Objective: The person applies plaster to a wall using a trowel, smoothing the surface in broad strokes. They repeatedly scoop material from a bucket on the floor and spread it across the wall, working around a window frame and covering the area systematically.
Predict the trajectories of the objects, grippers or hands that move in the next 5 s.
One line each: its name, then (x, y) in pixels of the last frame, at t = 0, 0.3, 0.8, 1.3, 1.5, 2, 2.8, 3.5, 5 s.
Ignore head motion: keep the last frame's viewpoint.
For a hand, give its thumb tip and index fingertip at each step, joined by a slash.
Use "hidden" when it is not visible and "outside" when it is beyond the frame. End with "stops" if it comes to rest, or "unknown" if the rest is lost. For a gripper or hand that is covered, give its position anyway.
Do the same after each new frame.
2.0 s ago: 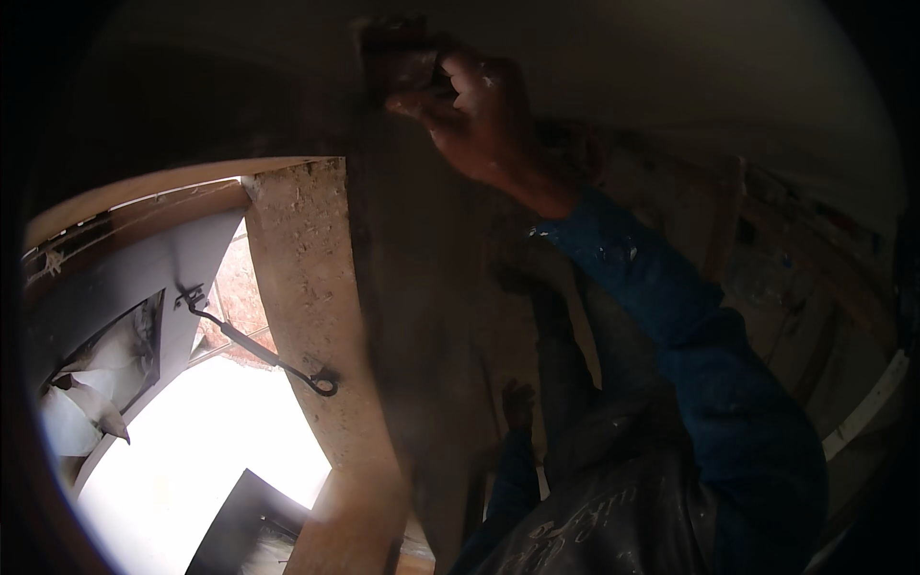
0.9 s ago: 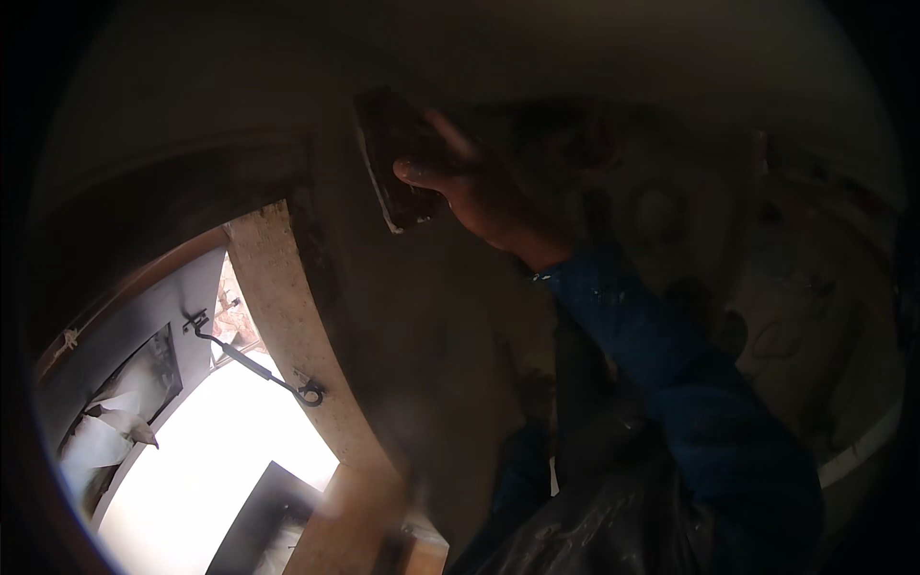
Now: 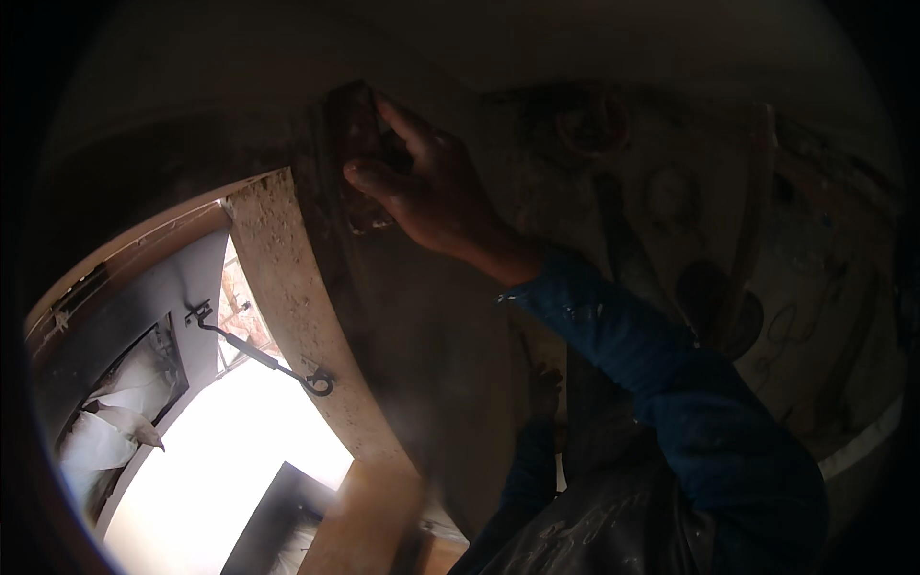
reddish-brown rectangular trowel: (359, 155) (354, 158) (366, 150) (356, 159) (362, 190) (379, 181) (422, 366) (382, 261) (422, 381)
left hand: (541, 373)/(542, 365) (548, 374)/(546, 366) (532, 379)/(535, 369) (535, 379)/(534, 367) (540, 382)/(536, 369) (525, 380)/(529, 369) (538, 386)/(535, 374) (537, 384)/(533, 372) (548, 443)/(549, 434)
right hand: (349, 174)/(373, 103) (341, 190)/(365, 117) (357, 168)/(382, 100) (342, 171)/(369, 96) (360, 218)/(382, 147) (373, 209)/(397, 128) (423, 379)/(429, 309) (382, 278)/(392, 196) (427, 399)/(426, 344)

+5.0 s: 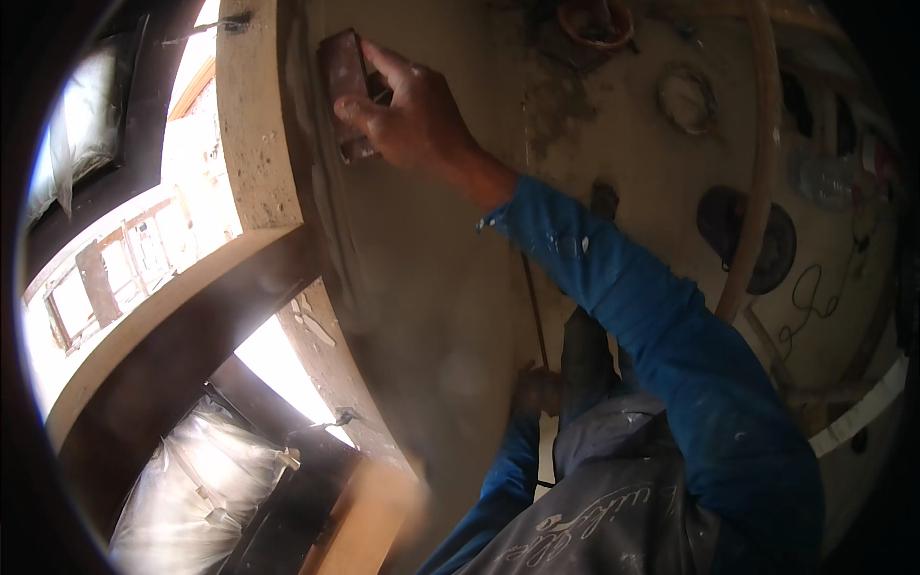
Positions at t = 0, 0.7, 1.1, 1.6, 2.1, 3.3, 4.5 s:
reddish-brown rectangular trowel: (349, 95) (359, 85) (342, 69) (376, 156) (342, 59) (405, 355) (426, 412)
left hand: (542, 374)/(543, 364) (536, 371)/(552, 369) (548, 371)/(540, 358) (535, 366)/(537, 357) (555, 375)/(547, 363) (535, 393)/(532, 384) (527, 407)/(529, 400)
right hand: (348, 110)/(368, 54) (358, 92)/(374, 43) (341, 80)/(363, 31) (369, 168)/(395, 89) (332, 67)/(352, 23) (408, 379)/(417, 323) (430, 429)/(434, 390)

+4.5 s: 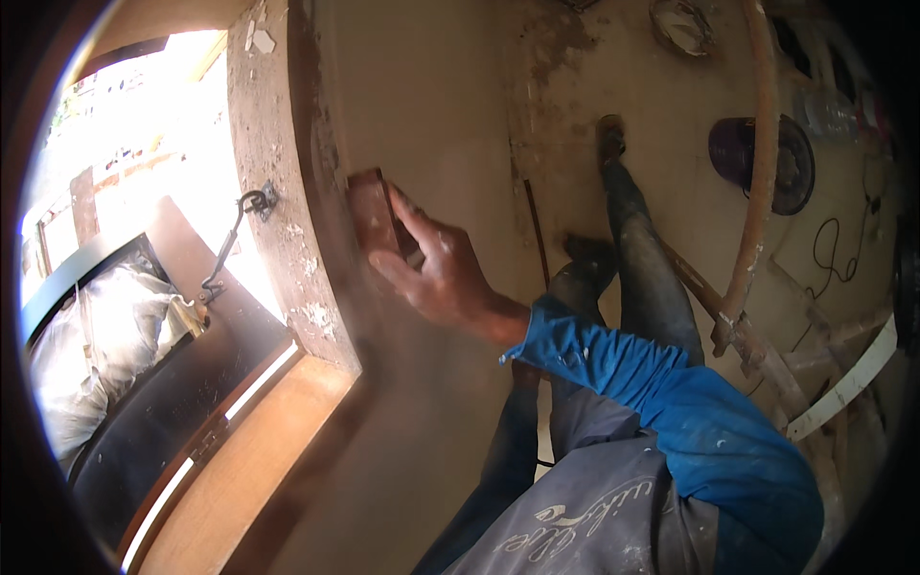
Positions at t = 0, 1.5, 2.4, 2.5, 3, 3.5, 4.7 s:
reddish-brown rectangular trowel: (378, 230) (419, 372) (411, 353) (417, 367) (683, 284) (738, 188) (660, 33)
left hand: (535, 348)/(536, 342) (546, 386)/(541, 378) (544, 388)/(538, 379) (543, 385)/(537, 377) (543, 360)/(544, 355) (577, 253)/(574, 253) (613, 145)/(578, 139)
right hand: (383, 268)/(394, 191) (423, 387)/(426, 331) (415, 371)/(424, 313) (423, 389)/(427, 334) (677, 289)/(694, 255) (739, 185)/(739, 167) (668, 27)/(673, 37)

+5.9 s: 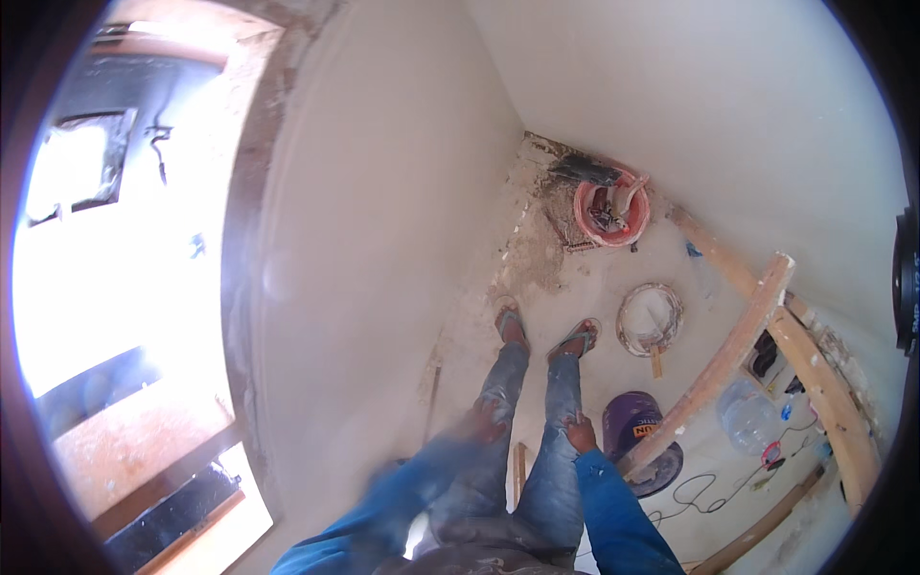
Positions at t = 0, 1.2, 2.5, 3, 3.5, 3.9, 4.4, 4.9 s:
reddish-brown rectangular trowel: hidden (553, 470) (602, 204) (595, 211) stops
gray hand float with black handle: hidden hidden hidden hidden hidden (602, 206) (571, 148) (384, 152)
left hand: (505, 425)/(492, 399) (417, 444)/(417, 442) (475, 289)/(471, 274) (488, 283)/(479, 261) (450, 305)/(430, 288) (442, 326)/(432, 315) (469, 334)/(464, 334) (480, 329)/(473, 323)
right hand: (564, 420)/(573, 410) (522, 475)/(545, 448) (611, 217)/(614, 212) (608, 200)/(616, 195) (599, 204)/(602, 195) (605, 209)/(606, 202) (580, 161)/(578, 135) (400, 161)/(395, 137)

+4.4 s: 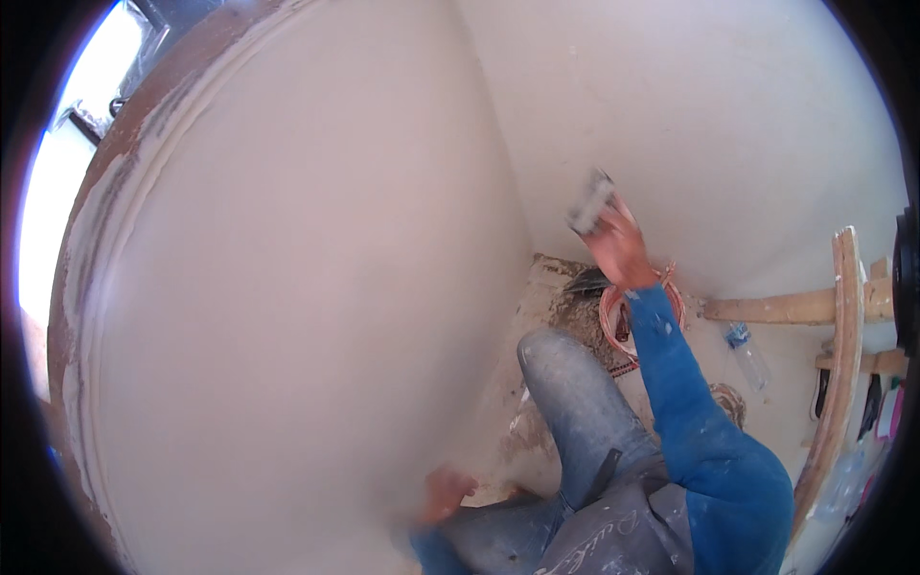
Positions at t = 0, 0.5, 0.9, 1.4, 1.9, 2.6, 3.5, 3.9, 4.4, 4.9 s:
gray hand float with black handle: (592, 204) (371, 166) (382, 77) (328, 177) (264, 229) (350, 371) (402, 98) (393, 76) (411, 193) (477, 220)
left hand: (474, 481)/(468, 483) (490, 473)/(479, 468) (507, 475)/(492, 457) (501, 460)/(486, 449) (504, 461)/(488, 448) (498, 460)/(483, 446) (506, 469)/(489, 454) (505, 475)/(487, 459) (504, 482)/(489, 460) (500, 475)/(482, 460)
right hand: (605, 214)/(596, 190) (388, 181)/(386, 148) (393, 116)/(398, 93) (379, 224)/(360, 196) (334, 269)/(309, 239) (350, 338)/(335, 324) (392, 112)/(407, 96) (375, 105)/(394, 88) (427, 183)/(442, 175) (469, 206)/(482, 198)

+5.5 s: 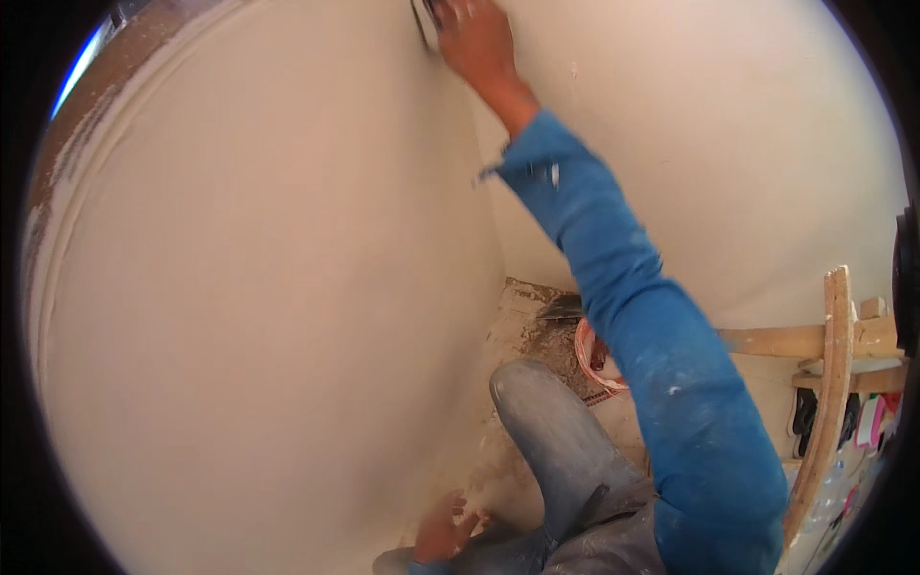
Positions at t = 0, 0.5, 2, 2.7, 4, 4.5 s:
gray hand float with black handle: (430, 19) (420, 25) (497, 175) (526, 279) (512, 218) outside
left hand: (483, 515)/(459, 495) (472, 509)/(450, 491) (476, 520)/(454, 502) (469, 536)/(448, 514) (502, 423)/(502, 416) (471, 507)/(470, 508)
right hand: (444, 28)/(445, 2) outside (509, 214)/(511, 193) (522, 275)/(526, 263) (525, 217)/(531, 204) outside

